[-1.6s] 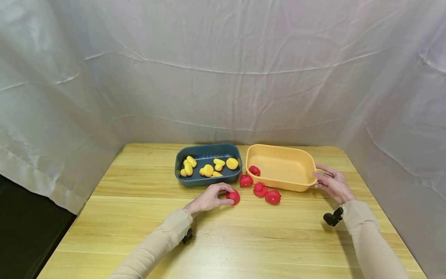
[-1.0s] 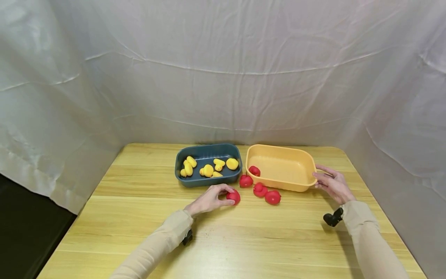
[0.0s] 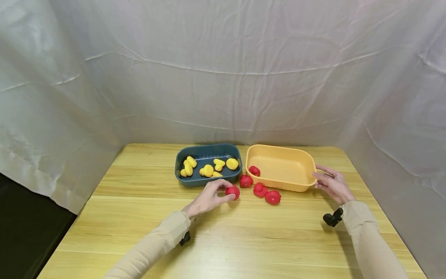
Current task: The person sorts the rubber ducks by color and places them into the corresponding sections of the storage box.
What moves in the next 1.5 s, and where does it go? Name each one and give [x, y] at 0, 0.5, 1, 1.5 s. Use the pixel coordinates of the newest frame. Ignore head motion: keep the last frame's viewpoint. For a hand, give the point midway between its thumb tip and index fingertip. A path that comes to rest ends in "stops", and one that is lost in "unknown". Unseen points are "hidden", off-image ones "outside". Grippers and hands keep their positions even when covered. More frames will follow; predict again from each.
red rubber duck: [233, 193] [237, 186] [242, 179] [249, 171]
left hand: [235, 193] [239, 186] [245, 178] [251, 171]

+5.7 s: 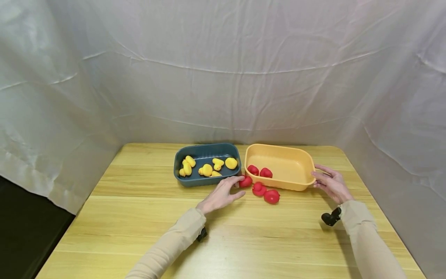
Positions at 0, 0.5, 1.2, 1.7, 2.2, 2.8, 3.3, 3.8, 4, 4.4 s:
red rubber duck: [245, 181] [247, 184] [244, 188] [244, 191] [244, 190] [244, 190] [244, 190] [244, 186] [243, 183] [243, 175]
left hand: [246, 185] [247, 187] [247, 190] [248, 195] [248, 191] [249, 190] [249, 188] [247, 185] [247, 182] [247, 175]

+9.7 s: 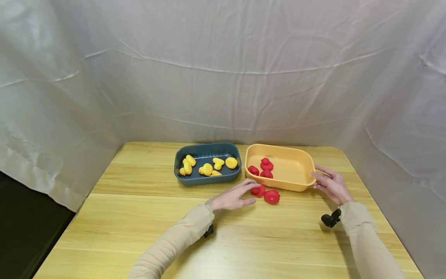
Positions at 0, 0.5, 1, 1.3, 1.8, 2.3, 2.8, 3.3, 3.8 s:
red rubber duck: [258, 191] [253, 192] [249, 193] [249, 194] [248, 194] [247, 194] [248, 188] [249, 183] [254, 172]
left hand: [260, 193] [258, 194] [255, 194] [255, 195] [255, 196] [254, 196] [255, 190] [256, 185] [261, 173]

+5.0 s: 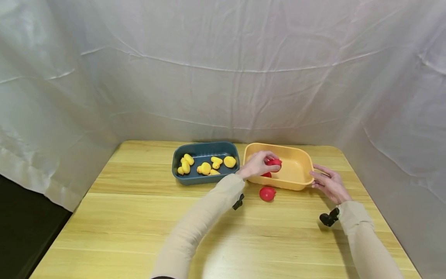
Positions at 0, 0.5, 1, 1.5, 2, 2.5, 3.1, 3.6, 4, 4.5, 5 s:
red rubber duck: [275, 164] [280, 166] [283, 168] [280, 176] stops
left hand: [280, 164] [286, 167] [289, 168] [287, 168] [276, 181] [270, 192] [270, 194] [271, 196] stops

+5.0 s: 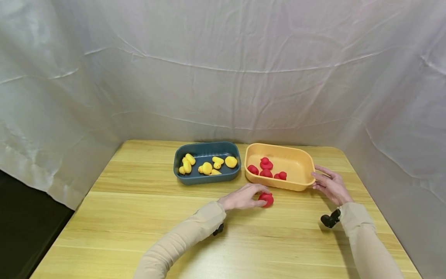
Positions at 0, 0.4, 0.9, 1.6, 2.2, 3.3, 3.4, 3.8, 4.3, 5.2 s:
red rubber duck: [266, 200] [265, 203] [265, 204] [265, 203] [265, 202] [269, 191] [271, 190] [281, 184] [289, 177] [295, 171]
left hand: [270, 198] [269, 200] [269, 201] [270, 201] [270, 199] [274, 191] [275, 190] [285, 184] [292, 177] [297, 169]

